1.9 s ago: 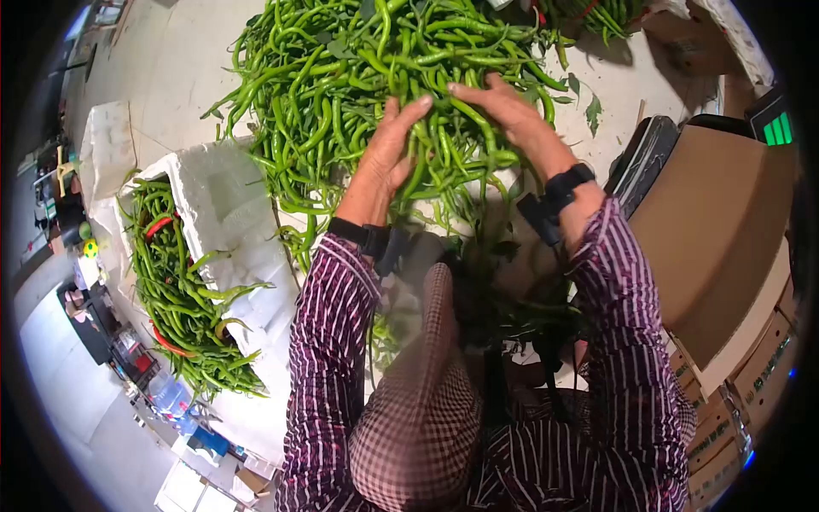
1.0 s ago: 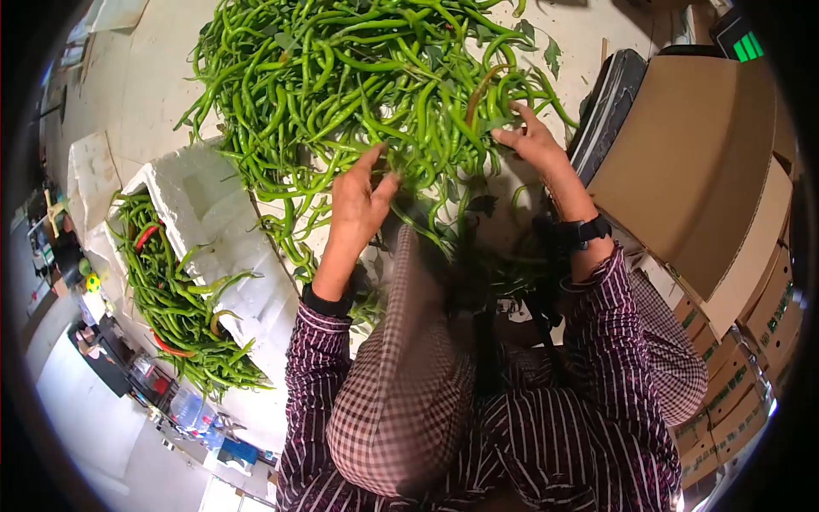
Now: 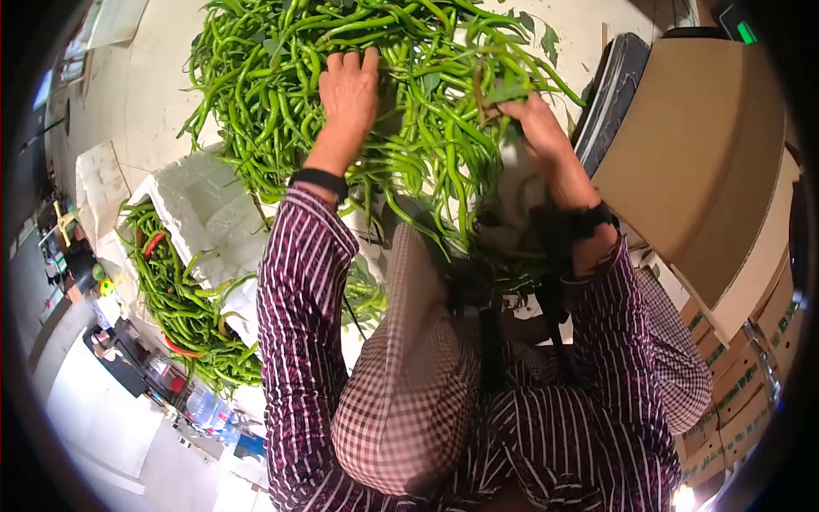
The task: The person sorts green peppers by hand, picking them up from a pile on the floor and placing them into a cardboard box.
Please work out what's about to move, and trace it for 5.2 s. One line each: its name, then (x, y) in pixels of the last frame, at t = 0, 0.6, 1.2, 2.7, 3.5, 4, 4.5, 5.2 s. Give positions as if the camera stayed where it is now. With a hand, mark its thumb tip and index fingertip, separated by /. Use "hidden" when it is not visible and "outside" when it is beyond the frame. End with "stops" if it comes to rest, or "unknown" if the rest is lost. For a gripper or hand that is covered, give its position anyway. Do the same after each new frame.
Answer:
bunch of green peppers: (438, 134) (438, 134) (407, 116) (422, 114) (436, 142) (434, 140) (234, 452) outside
left hand: (371, 72)/(373, 57) (368, 160)/(361, 155) (423, 136)/(420, 130) (447, 142)/(428, 128) (463, 160)/(461, 135) (457, 144)/(446, 132) unknown
right hand: (501, 104)/(490, 96) (527, 127)/(536, 113) (504, 126)/(522, 108) (493, 183)/(495, 161) (480, 162)/(475, 142) (464, 191)/(459, 152) (587, 281)/(559, 230) (641, 481)/(631, 468)

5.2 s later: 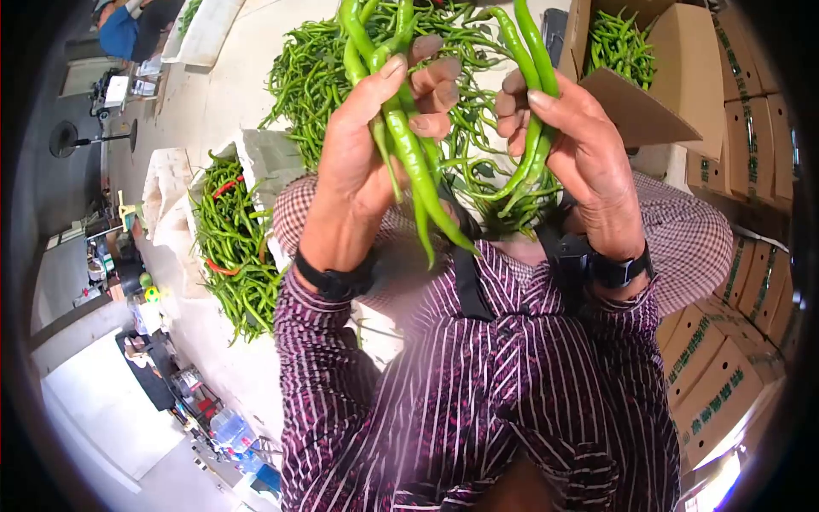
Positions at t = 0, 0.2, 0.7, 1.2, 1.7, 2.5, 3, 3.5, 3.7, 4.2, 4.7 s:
bunch of green peppers: (397, 115) (439, 127) (480, 147) (466, 133) (480, 126) (463, 100) (489, 104) (503, 112) (475, 111) (499, 116) (485, 107)
small bunch of green peppers: (537, 102) (539, 124) (529, 137) (547, 146) (541, 131) (526, 105) (534, 111) (537, 112) (539, 112) (534, 131) (589, 125)
left hand: (385, 61)/(432, 44) (442, 91)/(459, 76) (491, 118)/(504, 108) (473, 111)/(484, 98) (495, 118)/(503, 102) (501, 142)/(490, 92) (512, 138)/(507, 95) (513, 147)/(506, 106) (481, 123)/(484, 103) (521, 149)/(491, 102) (489, 112)/(504, 106)
right hand: (540, 89)/(505, 78) (508, 149)/(498, 112) (497, 156)/(494, 135) (547, 114)/(530, 110) (512, 130)/(507, 110) (518, 123)/(507, 101) (517, 131)/(515, 106) (525, 126)/(515, 101) (533, 123)/(519, 100) (514, 129)/(502, 117) (576, 133)/(567, 108)

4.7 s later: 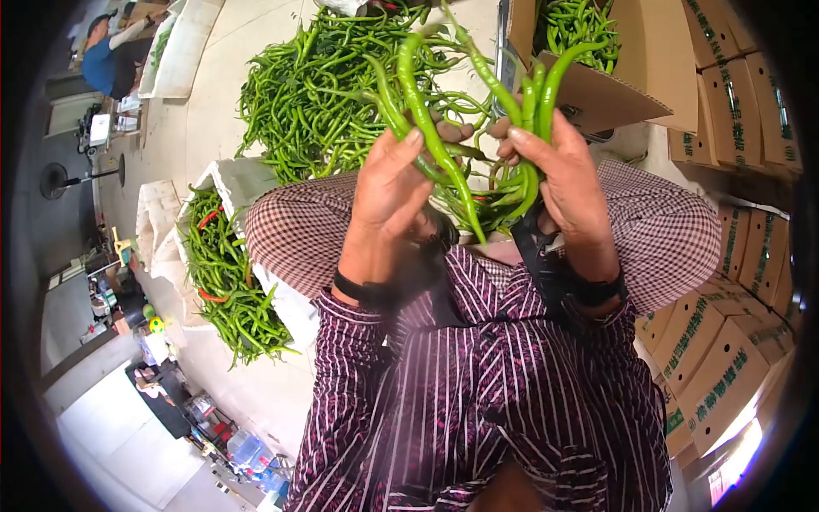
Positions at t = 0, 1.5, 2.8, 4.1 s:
bunch of green peppers: (416, 122) (358, 42) (403, 99) (429, 61)
small bunch of green peppers: (532, 122) (620, 123) (565, 133) hidden
left hand: (418, 127)/(438, 116) (348, 8)/outside (471, 85)/(459, 77) (465, 57)/outside
right hand: (516, 133)/(508, 107) (622, 137)/(602, 104) (561, 127)/(541, 101) (603, 128)/(555, 115)

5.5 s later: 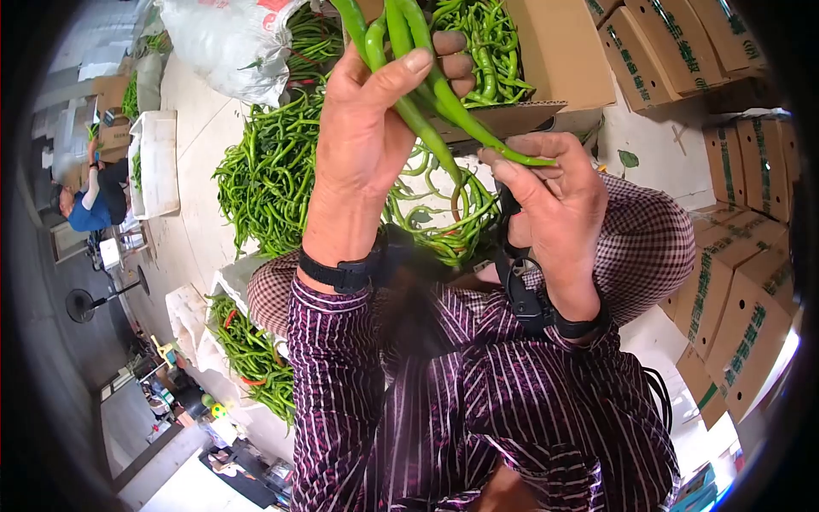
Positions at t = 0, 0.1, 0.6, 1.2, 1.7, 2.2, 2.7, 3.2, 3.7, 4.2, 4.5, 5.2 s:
bunch of green peppers: (412, 70) (420, 65) outside (461, 22) (456, 54) stops
handful of long green peppers: hidden hidden hidden hidden hidden hidden hidden hidden hidden (326, 161) (312, 212) (329, 216)
left hand: (423, 54)/(416, 21) (432, 48)/(432, 17) outside outside (430, 47)/(437, 30) (276, 216)/(280, 205) (338, 215)/(342, 207) (359, 202)/(362, 195) (338, 201)/(334, 198) (329, 173)/(327, 169) (312, 206)/(314, 197) (334, 238)/(320, 217)
right hand: (499, 161)/(513, 144) (504, 159)/(516, 139) (504, 172)/(500, 158) (481, 176)/(474, 163) (455, 181)/(449, 173) (475, 66)/(475, 45) (464, 72)/(465, 74) (424, 5)/outside outside (338, 235)/(315, 206) (401, 183)/(388, 171) (405, 173)/(397, 152)

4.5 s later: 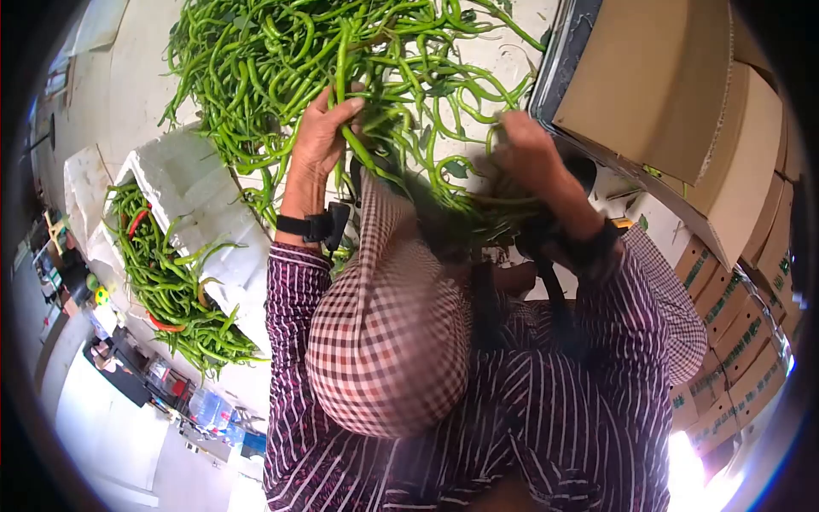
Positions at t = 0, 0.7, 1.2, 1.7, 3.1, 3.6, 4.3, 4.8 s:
handful of long green peppers: (346, 109) (363, 122) (355, 112) (332, 126) (419, 82) (108, 332) (554, 302) (486, 248)
curved green peppers: (509, 102) (476, 100) (486, 95) (517, 94) (538, 88) (606, 230) (630, 386) (640, 323)
left hand: (357, 101)/(359, 86) (358, 160)/(346, 117) (350, 105)/(363, 80) (314, 155)/(307, 142) (454, 122)/(446, 95) (138, 354)/(158, 213) (617, 335)/(597, 295) (546, 259)/(544, 224)
right hand: (506, 144)/(497, 118) (480, 116)/(491, 89) (490, 113)/(492, 102) (519, 108)/(512, 104) (497, 105)/(483, 87) (567, 255)/(565, 216) (618, 374)/(599, 319) (674, 276)/(645, 262)

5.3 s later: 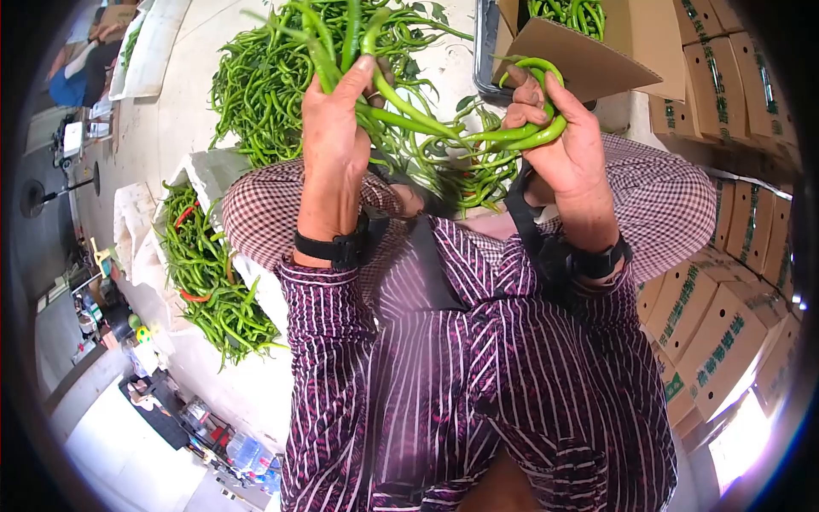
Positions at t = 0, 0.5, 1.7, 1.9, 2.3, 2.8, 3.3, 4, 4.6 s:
handful of long green peppers: (348, 70) (379, 81) (433, 104) (359, 86) (480, 131) (434, 114) (440, 121) (413, 99) (414, 102)
curved green peppers: (544, 115) (569, 114) (558, 72) (549, 87) (592, 47) hidden hidden hidden hidden
pair of green peppers: hidden hidden hidden hidden hidden hidden hidden (514, 86) (456, 121)
left hand: (362, 59)/(365, 53) (407, 77)/(410, 68) (482, 139)/(473, 110) (404, 97)/(399, 81) (496, 166)/(501, 141) (459, 117)/(477, 102) (456, 120)/(473, 91) (412, 74)/(440, 68) (389, 73)/(418, 70)
right hand: (554, 72)/(513, 71) (561, 122)/(527, 101) (566, 62)/(526, 37) (539, 67)/(505, 58) (603, 31)/(578, 33) (612, 21)/(587, 16) (459, 76)/(448, 82) (521, 62)/(490, 63) (428, 151)/(432, 106)

